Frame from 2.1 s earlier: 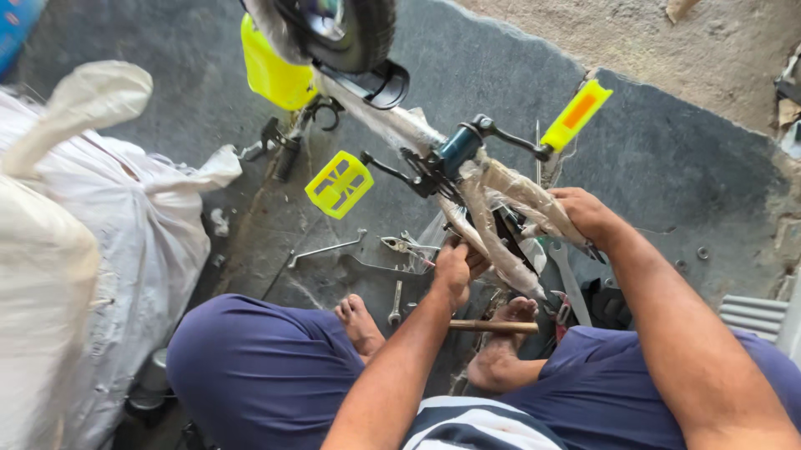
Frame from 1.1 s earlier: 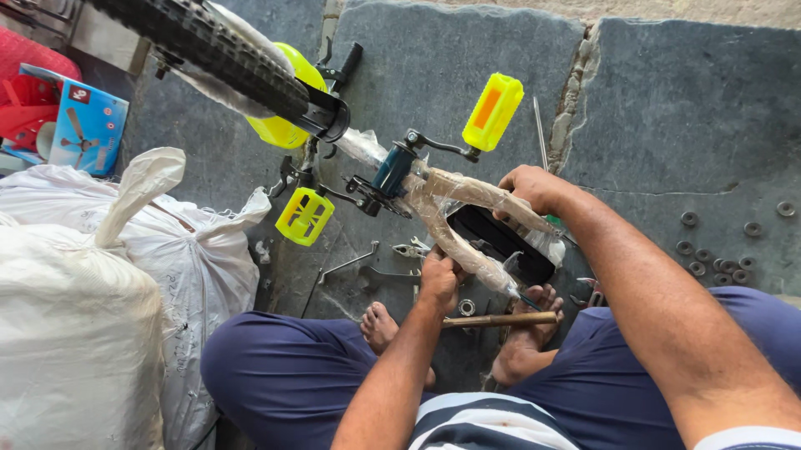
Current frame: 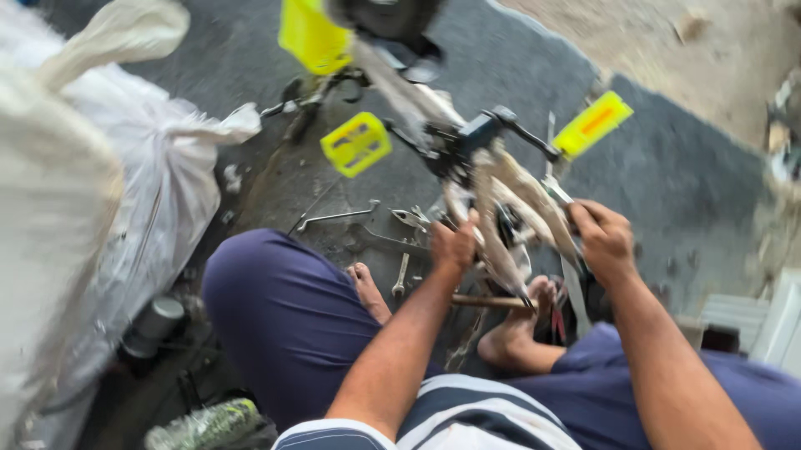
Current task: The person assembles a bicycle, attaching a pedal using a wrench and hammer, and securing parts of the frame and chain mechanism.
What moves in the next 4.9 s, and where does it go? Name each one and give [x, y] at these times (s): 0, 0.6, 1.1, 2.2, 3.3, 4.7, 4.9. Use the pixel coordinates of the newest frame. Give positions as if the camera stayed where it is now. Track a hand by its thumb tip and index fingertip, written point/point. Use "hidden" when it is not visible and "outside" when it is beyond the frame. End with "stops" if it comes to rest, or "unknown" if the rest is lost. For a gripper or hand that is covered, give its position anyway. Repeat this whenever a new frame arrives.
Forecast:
small bicycle with yellow pedals: [476, 135] [528, 152] [499, 143] [476, 153] [530, 140] stops
wooden-handled hammer: [482, 301] [482, 301] [482, 301] [480, 309] [585, 231] [577, 230] [579, 232]
small silver wrench: [559, 194] [588, 194] [611, 195] hidden [365, 251] stops
left hand: [472, 219]/[445, 227] [492, 218]/[448, 199] [484, 206]/[459, 181] [476, 214]/[452, 198] [475, 196]/[450, 177] stops
right hand: [576, 210]/[568, 207] [563, 183]/[553, 176] [633, 228]/[632, 216] [468, 315]/[463, 297] [566, 235]/[555, 229] [554, 238]/[554, 229] [558, 240]/[550, 225]

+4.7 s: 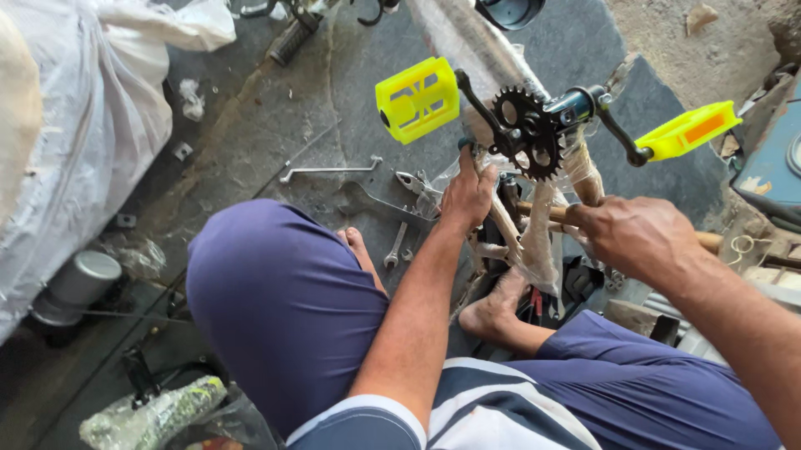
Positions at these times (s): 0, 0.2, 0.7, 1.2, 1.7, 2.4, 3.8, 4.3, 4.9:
small bicycle with yellow pedals: [566, 110] [564, 111] [524, 115] [488, 116] [500, 120] [605, 94] [611, 89] [612, 93] [607, 87]
wooden-handled hammer: [603, 222] [604, 224] [712, 274] [590, 203] [600, 209] hidden hidden hidden hidden
left hand: [493, 167]/[463, 143] [494, 173]/[462, 141] [501, 185]/[461, 149] [497, 176]/[466, 166] [481, 190]/[462, 179] [521, 169]/[468, 130] [504, 169]/[472, 126] stops
right hand: [587, 233]/[583, 222] [590, 235]/[579, 216] [730, 302]/[722, 270] [596, 219]/[605, 207] [551, 240]/[553, 233] [599, 115]/[590, 109] [603, 116]/[602, 110] [604, 93]/[606, 79] [596, 133]/[595, 124]

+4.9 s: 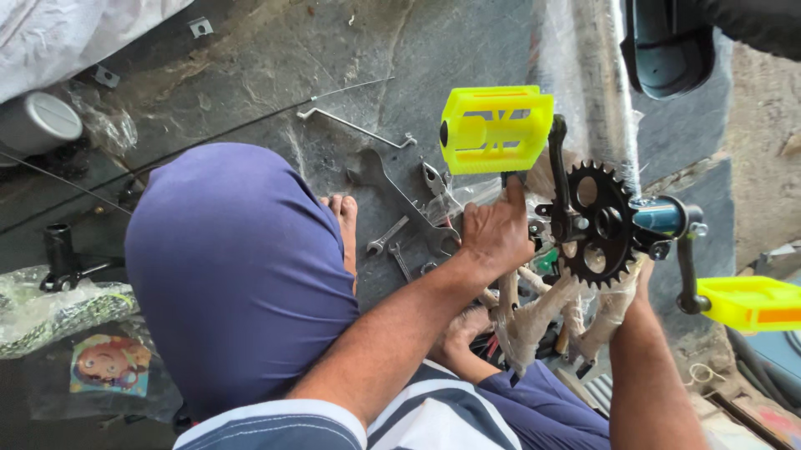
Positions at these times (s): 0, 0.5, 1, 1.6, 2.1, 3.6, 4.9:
small bicycle with yellow pedals: [651, 219] [651, 219] [631, 219] [614, 212] [606, 221] [638, 239] [667, 260]
left hand: [517, 235]/[507, 180] [519, 239]/[501, 165] [499, 217]/[484, 193] [484, 262]/[488, 256] [476, 270]/[487, 275] [501, 238]/[473, 247] [468, 270]/[470, 252]
right hand: [596, 241]/[597, 231] [624, 198]/[626, 188] [574, 279]/[571, 269] [547, 303]/[545, 288] [539, 304]/[537, 288] [597, 257]/[592, 256] [636, 352]/[652, 341]

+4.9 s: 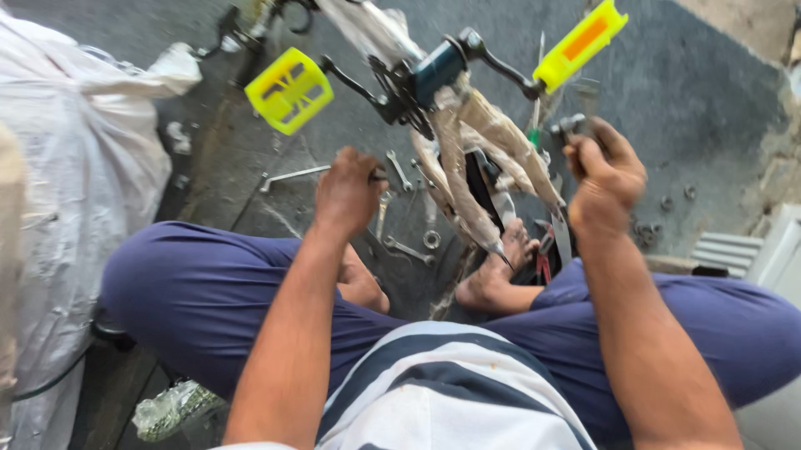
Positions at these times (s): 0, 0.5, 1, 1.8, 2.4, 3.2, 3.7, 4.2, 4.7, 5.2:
metal pliers: hidden hidden [427, 220] [435, 150] [423, 147] [431, 132] [431, 136] [437, 138] [434, 134] [426, 129]
slim silver wrench: [586, 106] [485, 280] [508, 221] hidden hidden hidden hidden hidden hidden hidden
left hand: [387, 183]/[378, 169] [414, 269]/[407, 247] [433, 284]/[437, 258] [417, 188]/[418, 177] [399, 168]/[399, 164] [406, 157]/[398, 148] [399, 150]/[393, 142] [400, 152]/[396, 147] [397, 151]/[395, 140] [393, 147]/[389, 128]
right hand: [588, 137]/[595, 117] [446, 272]/[444, 258] [482, 216]/[472, 231] [527, 98]/[522, 86] [526, 62]/[528, 61] [498, 61]/[505, 62] [510, 33]/[513, 41] [515, 64]/[512, 63] [488, 49]/[491, 48] [496, 48]/[499, 48]

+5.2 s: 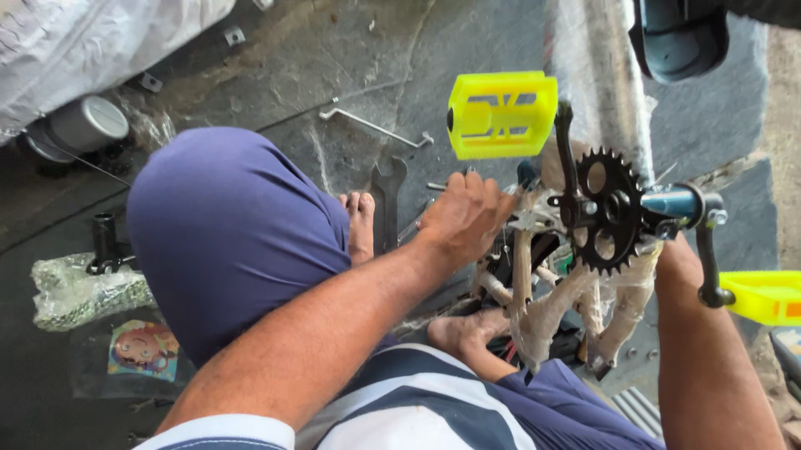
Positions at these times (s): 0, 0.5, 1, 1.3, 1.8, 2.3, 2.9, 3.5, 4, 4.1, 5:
small bicycle with yellow pedals: [667, 207] [667, 207] [667, 207] [667, 207] [667, 207] [667, 207] [667, 207] [620, 272] [633, 279] [633, 280] [623, 258]
metal pliers: [517, 217] [518, 221] [517, 226] [516, 222] [518, 224] [512, 219] [449, 206] hidden hidden hidden hidden
left hand: [487, 222]/[497, 202] [486, 224]/[492, 207] [485, 224]/[485, 212] [485, 226]/[487, 212] [487, 223]/[489, 210] [484, 219]/[490, 202] [431, 232]/[418, 211] [506, 313]/[489, 316] [504, 323]/[489, 316] [504, 324]/[489, 316] [458, 271]/[456, 256]
right hand: [613, 185]/[613, 184] [616, 189]/[616, 189] [618, 193]/[617, 193] [610, 198]/[609, 198] [590, 198]/[589, 198] [585, 203]/[583, 205] [594, 290]/[596, 286] [528, 323]/[529, 299] [536, 329]/[535, 304] [535, 328]/[535, 303] [571, 364]/[575, 354]

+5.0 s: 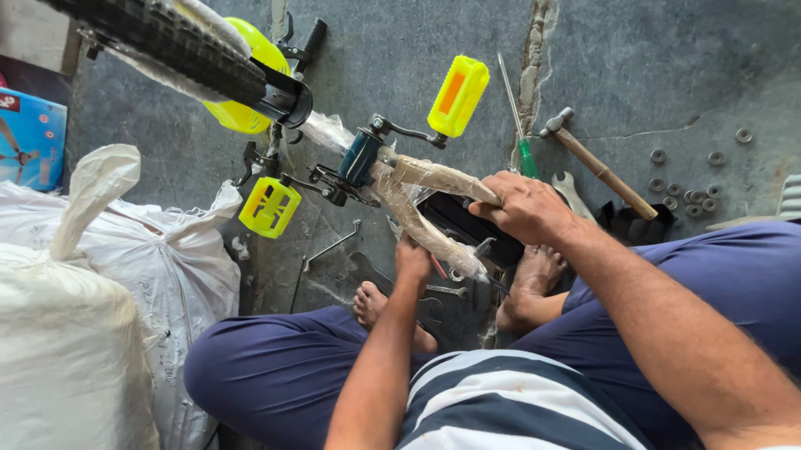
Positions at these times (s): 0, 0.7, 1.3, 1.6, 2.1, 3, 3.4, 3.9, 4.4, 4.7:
small bicycle with yellow pedals: [359, 159] [353, 164] [355, 157] [361, 152] [350, 154] [289, 117] [272, 125] [237, 119] [249, 119] [259, 122]
wooden-handled hammer: [597, 165] [597, 165] [597, 165] [597, 165] [577, 148] [612, 271] [449, 221] [444, 207] [445, 207] [432, 212]
left hand: [431, 234]/[427, 227] [437, 216]/[428, 212] [439, 225]/[430, 221] [389, 208]/[404, 199] [380, 208]/[387, 202] [392, 228]/[402, 216] [382, 230]/[396, 223] [367, 219]/[382, 213] [370, 215]/[382, 206] [375, 217]/[388, 209]
right hand: [474, 209]/[486, 197] [474, 210]/[481, 195] [472, 205]/[483, 193] [477, 201]/[488, 189] [566, 187]/[583, 170] [594, 299]/[585, 294] [480, 256]/[483, 241] [470, 241]/[475, 227] [468, 236]/[474, 231] [460, 238]/[468, 232]

